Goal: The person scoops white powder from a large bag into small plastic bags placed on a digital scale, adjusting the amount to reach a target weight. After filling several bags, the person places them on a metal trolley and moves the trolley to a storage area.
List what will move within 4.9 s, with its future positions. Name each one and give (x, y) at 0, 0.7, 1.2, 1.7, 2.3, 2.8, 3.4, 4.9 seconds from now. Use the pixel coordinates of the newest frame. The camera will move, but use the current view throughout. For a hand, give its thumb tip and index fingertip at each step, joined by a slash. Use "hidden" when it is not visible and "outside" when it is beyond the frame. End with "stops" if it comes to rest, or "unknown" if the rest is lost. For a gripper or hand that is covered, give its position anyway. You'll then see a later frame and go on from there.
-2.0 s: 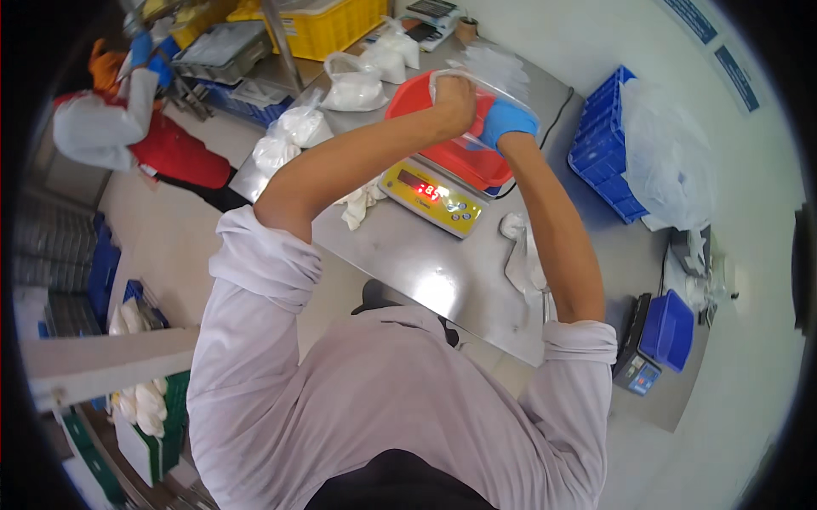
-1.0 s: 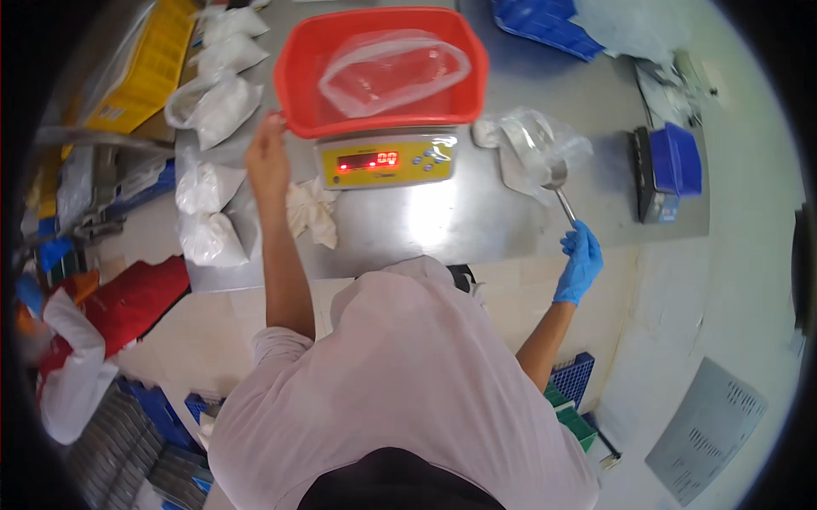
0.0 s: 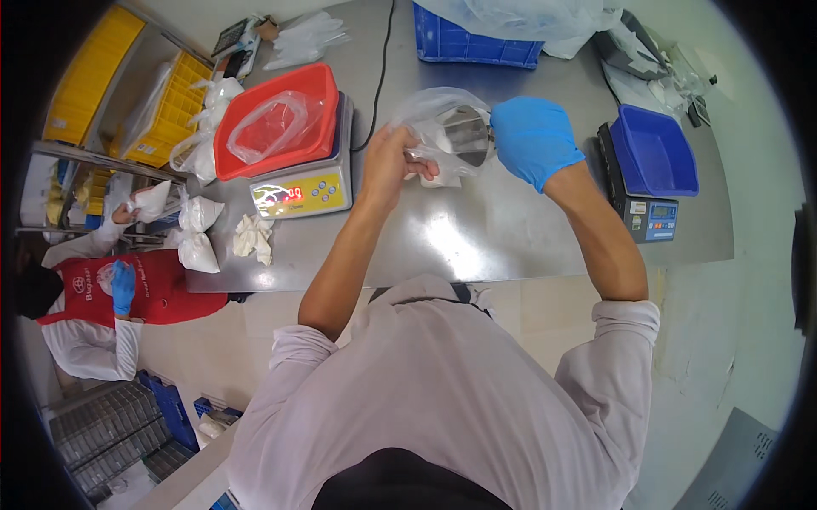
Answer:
large metal scoop: (465, 134) (574, 190) (519, 173) (520, 177) stops
large clear bag of white powder: (434, 138) (450, 158) (442, 168) (408, 187) (423, 223) (430, 234) (425, 249) (382, 276)
left hand: (417, 138)/(421, 145) (418, 157)/(390, 134) (398, 171)/(395, 163) (357, 207)/(356, 200) (411, 181)/(423, 172) (398, 179)/(401, 185) (372, 220)/(368, 194) (347, 261)/(357, 226)
right hand: (502, 133)/(507, 133) (588, 247)/(590, 238) (534, 218)/(545, 210) (484, 160)/(486, 156) (470, 268)/(478, 241) (496, 213)/(497, 200) (523, 231)/(515, 218) (496, 297)/(503, 287)

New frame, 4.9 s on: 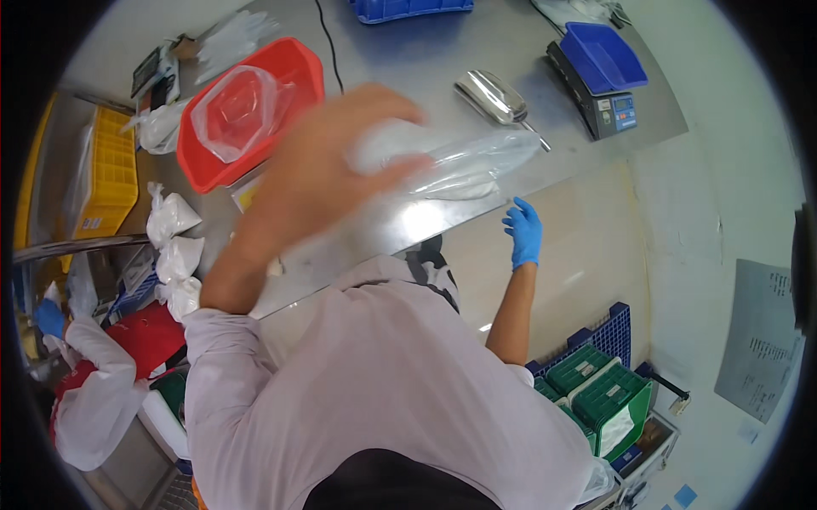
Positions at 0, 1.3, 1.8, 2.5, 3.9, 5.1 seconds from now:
large clear bag of white powder: (462, 166) (478, 175) (460, 164) (448, 164) (464, 174) (451, 159)
left hand: (415, 164)/(412, 126) (501, 181)/(506, 149) (400, 153)/(394, 136) (367, 135)/(373, 116) (477, 156)/(482, 148) (454, 297)/(459, 292)
right hand: (513, 210)/(513, 199) (505, 183)/(509, 173) (510, 155)/(515, 130) (518, 175)/(527, 149) (510, 197)/(508, 193) (400, 366)/(400, 364)

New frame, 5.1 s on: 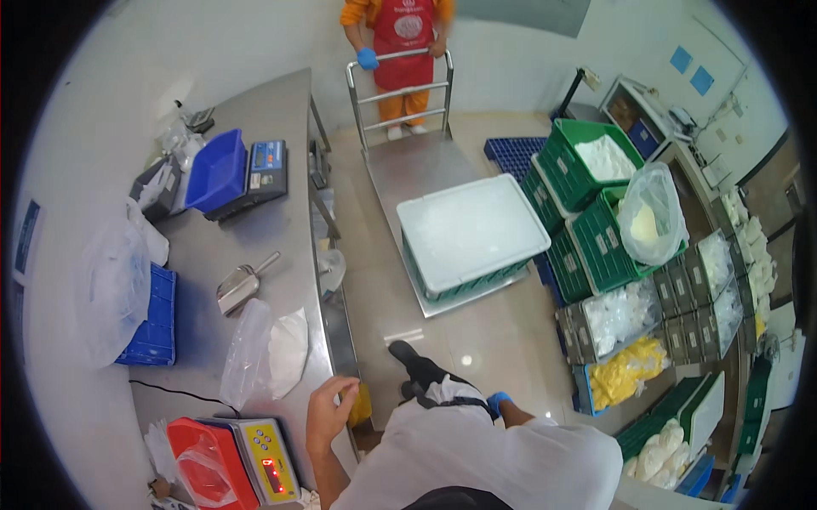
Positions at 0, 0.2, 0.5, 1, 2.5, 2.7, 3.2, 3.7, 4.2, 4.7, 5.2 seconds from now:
steel platform trolley: (431, 182) (431, 182) (431, 182) (431, 182) (431, 182) (431, 182) (431, 182) (431, 182) (431, 199) (428, 171) (436, 147)
green crate with white lid: (471, 235) (471, 235) (471, 235) (471, 235) (471, 235) (471, 235) (470, 237) (474, 260) (477, 271) (464, 263) (442, 210)
left hand: (355, 389)/(355, 382) (359, 386)/(358, 378) (392, 342)/(393, 334) (367, 313)/(367, 317) (351, 185)/(350, 189) (356, 178)/(356, 181) (337, 110)/(327, 109) (346, 58)/(340, 60) (337, 65)/(330, 66) (333, 70)/(329, 71) (342, 69)/(339, 69)
right hand: (490, 407)/(489, 405) (484, 395)/(487, 391) (482, 360)/(481, 364) (492, 355)/(487, 358) (438, 268)/(434, 272) (444, 265)/(440, 269) (469, 277)/(464, 294) (487, 288)/(478, 308) (485, 294)/(476, 302) (456, 281)/(450, 290) (442, 226)/(436, 230)

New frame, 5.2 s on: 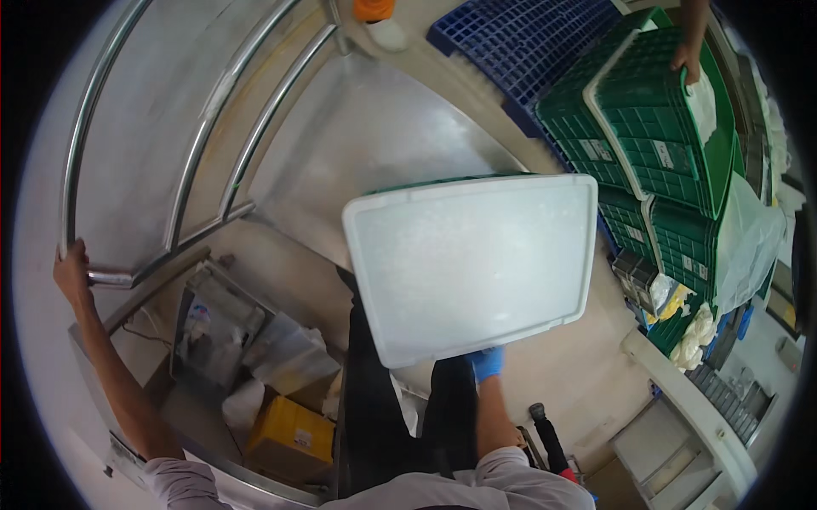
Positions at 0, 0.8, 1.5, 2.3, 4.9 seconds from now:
steel platform trolley: (396, 156) (366, 133) (299, 107) (266, 115) (378, 150)
green crate with white lid: (472, 265) (475, 264) (426, 168) (413, 146) (506, 28)
left hand: (80, 240)/(78, 246) (77, 211)/(76, 219) (79, 203)/(75, 215) (83, 187)/(81, 197) (73, 136)/(56, 140)
right hand: (510, 335)/(495, 325) (598, 298)/(582, 288) (566, 123)/(563, 129) (369, 287)/(363, 260) (515, 59)/(525, 37)

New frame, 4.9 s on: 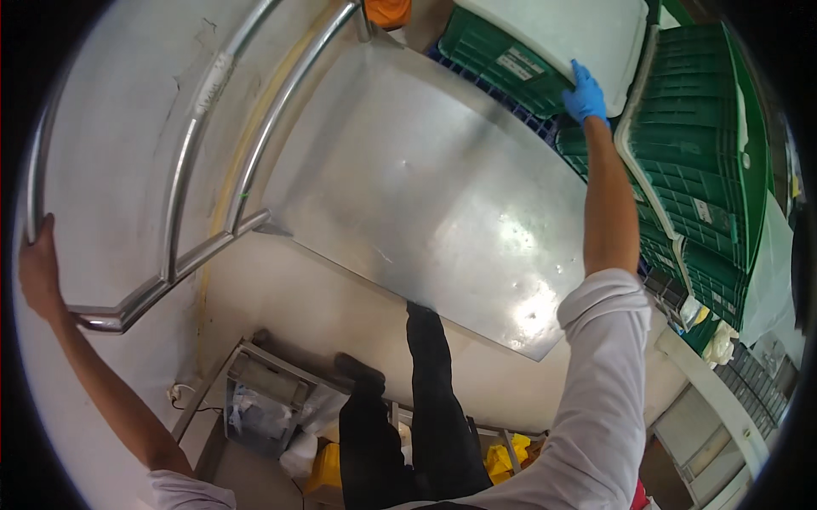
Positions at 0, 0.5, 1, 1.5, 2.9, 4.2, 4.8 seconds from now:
steel platform trolley: (428, 204) (512, 279) (518, 320) (516, 281) (467, 280) (575, 187) (575, 187)
green crate with white lid: (549, 45) (578, 9) (578, 9) (578, 9) (578, 9) (575, 9) (548, 25)
left hand: (48, 218)/(31, 221) (61, 192)/(46, 178) (75, 182)/(58, 156) (82, 214)/(69, 183) (150, 339)/(181, 330) outside (468, 5)/(476, 25)
right hand: (572, 86)/(582, 61) (454, 431)/(456, 430) (449, 454)/(441, 452) (437, 430)/(428, 426) (101, 179)/(169, 174) (568, 86)/(547, 78) (540, 77)/(528, 83)

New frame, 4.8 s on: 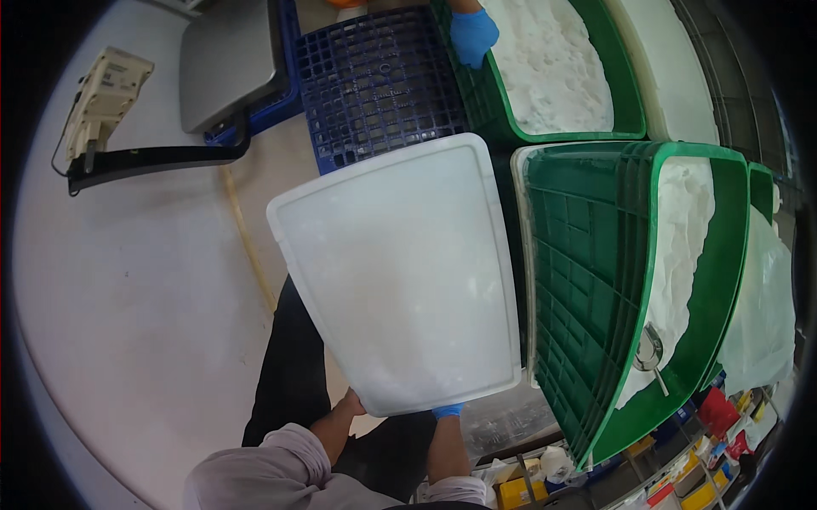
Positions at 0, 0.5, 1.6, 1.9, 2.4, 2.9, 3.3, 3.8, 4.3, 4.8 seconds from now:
green crate with white lid: (408, 274) (405, 274) (410, 278) (410, 280) (399, 278) (424, 298) stops
open green crate of white powder: (551, 66) (551, 66) (551, 66) (551, 66) (421, 15) (413, 6) (397, 7) outside (300, 17) (306, 202)
left hand: (365, 370)/(384, 373) (321, 323)/(331, 321) (314, 197)/(306, 160) (384, 187)/(384, 158) (348, 102)/(347, 88) (331, 91)/(336, 106) (327, 97)/(337, 94) (257, 102)/(270, 102) (213, 233)/(235, 226) (256, 329)/(275, 317)
right hand: (449, 381)/(446, 365) (473, 386)/(478, 389) (474, 406)/(464, 386) (465, 407)/(456, 400) (461, 411)/(449, 409) (430, 97)/(456, 127) (423, 93)/(438, 107) (389, 83)/(405, 102) (379, 235)/(412, 235) (407, 320)/(423, 306)

